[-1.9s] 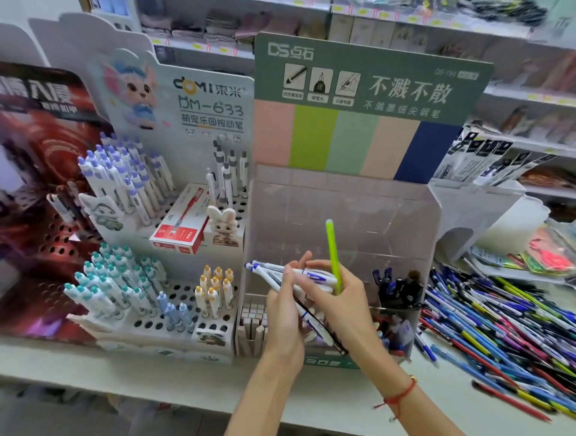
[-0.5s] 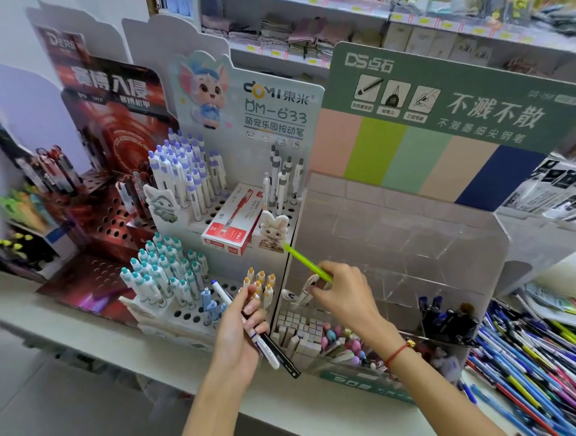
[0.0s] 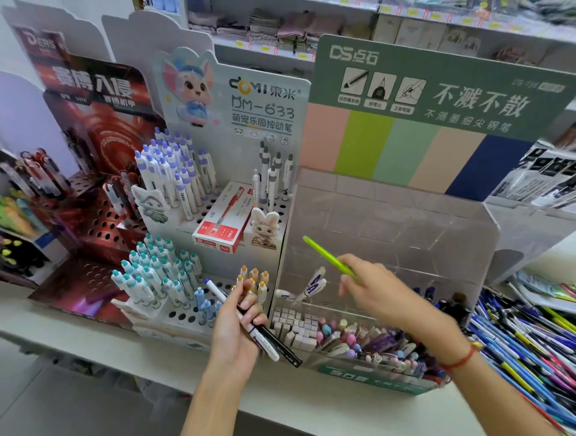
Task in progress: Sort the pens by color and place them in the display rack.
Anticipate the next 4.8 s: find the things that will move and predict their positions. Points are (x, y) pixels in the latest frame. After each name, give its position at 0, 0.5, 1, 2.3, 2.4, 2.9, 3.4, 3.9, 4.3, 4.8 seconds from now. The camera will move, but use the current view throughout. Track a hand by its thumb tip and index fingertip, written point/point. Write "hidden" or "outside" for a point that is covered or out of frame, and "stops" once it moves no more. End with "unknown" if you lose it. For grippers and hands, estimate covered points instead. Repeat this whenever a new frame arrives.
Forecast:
lime green pen: (330, 258) (355, 173) (305, 179) stops
black pen: (273, 340) (275, 333) (287, 315) (347, 287) (339, 298) (342, 293) (345, 288) stops
white and blue pen: (242, 320) (246, 313) (259, 297) (265, 276) (270, 276) (347, 274) (346, 279) (310, 282) (294, 297) (294, 297)
left hand: (242, 280)/(250, 284) (246, 273)/(255, 278) (261, 257)/(270, 258) (277, 276)/(278, 265) (279, 275)/(281, 266) (346, 274)/(354, 278) (297, 307)/(287, 272) (276, 305)/(288, 278) (272, 299)/(285, 271) (407, 339)/(418, 324)
right hand: (340, 273)/(326, 263) (357, 160)/(361, 161) (311, 169)/(319, 151) (344, 281)/(350, 284) (334, 288)/(343, 292) (369, 275)/(364, 272) (351, 271)/(351, 274) (320, 279)/(317, 265) (306, 293)/(298, 275) (453, 356)/(439, 348)

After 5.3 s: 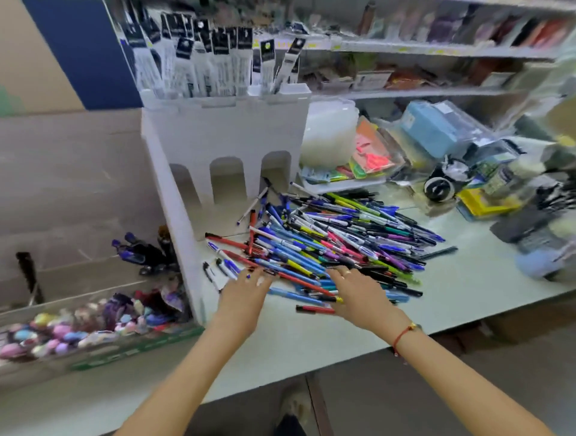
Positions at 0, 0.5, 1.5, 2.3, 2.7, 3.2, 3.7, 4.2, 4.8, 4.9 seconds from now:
bunch of light blue pens: hidden hidden (294, 245) (171, 251) outside outside outside outside outside outside
red pen with black cap: hidden hidden (304, 246) (202, 251) outside outside outside stops
left hand: (250, 295)/(271, 267) (256, 295)/(257, 268) (258, 265)/(260, 263) (163, 235)/(196, 242) outside outside outside outside outside outside
right hand: (327, 301)/(325, 266) (298, 298)/(314, 267) (311, 256)/(311, 260) (168, 266)/(179, 285) outside outside outside outside (30, 183)/(2, 130) (29, 182)/(2, 130)

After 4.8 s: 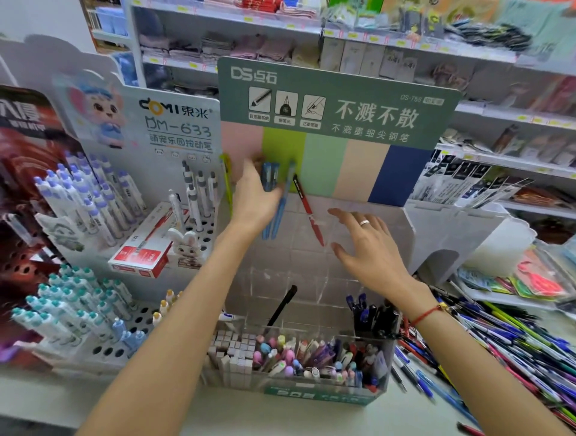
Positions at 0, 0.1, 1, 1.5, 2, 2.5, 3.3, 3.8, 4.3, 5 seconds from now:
light blue pen: hidden hidden hidden hidden hidden hidden hidden (516, 361) (546, 368) (482, 383)
red pen with black cap: hidden hidden hidden outside (472, 410) (463, 408) (470, 386) (495, 343) (527, 360) (454, 370)
pair of light blue pens: hidden hidden hidden hidden hidden hidden hidden (516, 384) (535, 394) (475, 412)
teal and black pen: hidden hidden hidden hidden hidden hidden (480, 397) (512, 361) (532, 361) (460, 356)
clear pen with dark blue cap: hidden hidden hidden (418, 370) (424, 379) (421, 381) (417, 372) (437, 369) (451, 334) (362, 324)
pair of black and white pens: hidden hidden hidden (396, 353) (406, 358) (404, 370) (412, 375) (429, 373) (451, 366) (371, 378)
left hand: (282, 184)/(265, 165) (284, 184)/(262, 149) (473, 347)/(481, 334) (425, 374)/(406, 343) (428, 379)/(417, 355) (397, 387)/(419, 359) (417, 377)/(405, 361) (429, 376)/(415, 367) (459, 342)/(463, 361) (388, 335)/(383, 368)
right hand: (333, 244)/(331, 208) (334, 244)/(331, 209) (480, 359)/(473, 343) outside/(501, 395) (481, 399)/(472, 369) outside/(484, 399) (483, 395)/(481, 390) (497, 363)/(496, 366) (513, 352)/(491, 358) (454, 375)/(411, 379)

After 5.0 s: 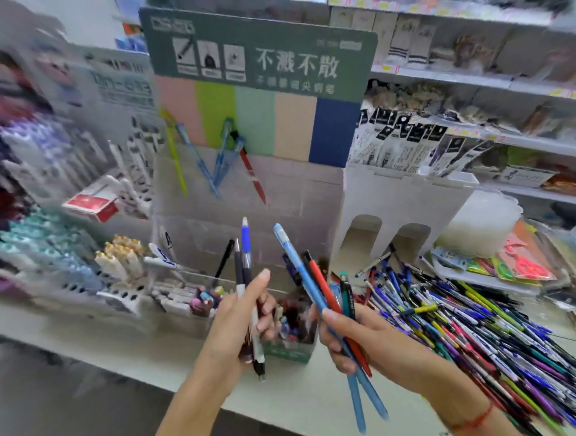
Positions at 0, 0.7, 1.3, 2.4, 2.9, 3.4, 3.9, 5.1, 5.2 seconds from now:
light blue pen: (324, 310) (100, 180) (179, 161) (115, 113) (115, 113) hidden hidden hidden hidden
red pen with black cap: (337, 313) (252, 224) (277, 223) (234, 174) (232, 169) stops
pair of light blue pens: (347, 351) (263, 273) (286, 264) (294, 257) (246, 261) (205, 181) (180, 132) (212, 164) (212, 164)
teal and black pen: (347, 301) (254, 231) (281, 221) (296, 222) (239, 223) (247, 223) (279, 219) (273, 212) (258, 209)
clear pen with dark blue cap: (247, 261) (108, 162) (219, 138) (229, 126) (211, 174) (117, 123) (139, 88) (172, 106) (139, 108)
pair of black and white pens: (249, 310) (115, 188) (215, 151) (222, 136) (196, 196) (120, 154) (132, 115) (159, 116) (131, 127)
left hand: (273, 274)/(264, 303) (133, 173)/(153, 186) (214, 147)/(208, 154) (232, 137)/(216, 159) (229, 193)/(220, 215) (150, 139)/(161, 167) (150, 102)/(155, 131) (189, 120)/(160, 146) (154, 123)/(146, 150)
right hand: (322, 311)/(307, 322) (233, 220)/(230, 238) (257, 214)/(250, 228) (273, 216)/(265, 219) (215, 219)/(208, 222) (235, 202)/(218, 215) (277, 195)/(265, 225) (266, 195)/(258, 218) (250, 194)/(251, 211)

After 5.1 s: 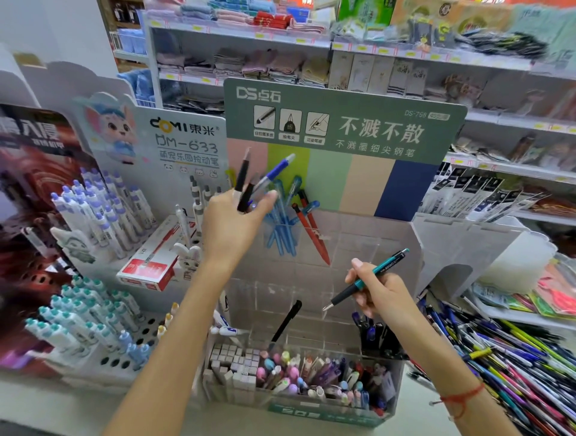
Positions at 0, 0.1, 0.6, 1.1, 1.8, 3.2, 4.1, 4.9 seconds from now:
teal and black pen: (365, 280) (353, 278) (248, 255) (239, 268) stops
clear pen with dark blue cap: (268, 178) (235, 181) (180, 295) (198, 295) (344, 305) (320, 327) stops
pair of black and white pens: (243, 184) (212, 195) (170, 337) (184, 335) (230, 332) (253, 312) (288, 255) (277, 275)
left hand: (274, 187)/(248, 216) (240, 191)/(229, 220) (173, 299)/(193, 287) (187, 298)/(210, 284) (229, 296)/(244, 300) (259, 300)/(288, 289) (246, 294)/(251, 279) (353, 344)/(364, 333)
right hand: (351, 260)/(346, 285) (338, 261)/(340, 278) (231, 257)/(255, 265) (225, 291)/(236, 310) (350, 295)/(350, 295) (263, 328)/(262, 315) (282, 241)/(290, 240) (410, 373)/(405, 361)

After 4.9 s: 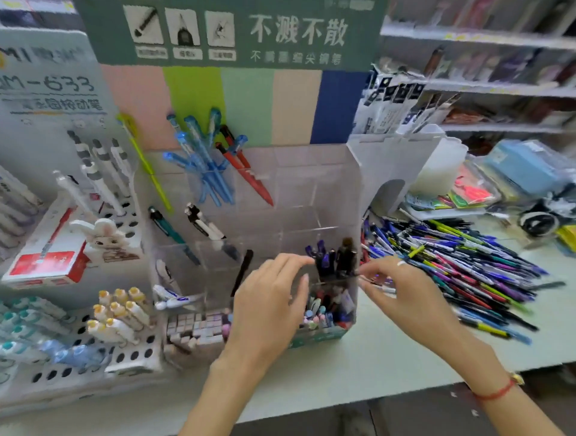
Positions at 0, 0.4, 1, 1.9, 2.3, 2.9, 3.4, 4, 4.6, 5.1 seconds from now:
bunch of yellow and white pens: hidden hidden (428, 298) (427, 302) (419, 302) (409, 290) (445, 269) (381, 256) (251, 295) (233, 285)
yellow and black pen: (438, 321) (438, 321) (438, 321) (437, 323) (430, 319) (430, 302) (477, 284) (452, 263) (295, 278) (296, 270)
left hand: (305, 276)/(313, 263) (415, 292)/(425, 277) (381, 300)/(383, 275) (396, 298)/(409, 291) (398, 298)/(385, 276) (389, 290)/(377, 264) (437, 248)/(451, 265) (387, 245)/(407, 245) (264, 285)/(282, 283) (240, 269)/(253, 256)
right hand: (360, 285)/(355, 277) (466, 324)/(469, 300) (470, 329)/(492, 315) (443, 315)/(449, 308) (439, 321)/(432, 294) (459, 301)/(443, 291) (457, 275)/(458, 284) (436, 274)/(448, 292) (283, 291)/(287, 310) (280, 280)/(263, 276)

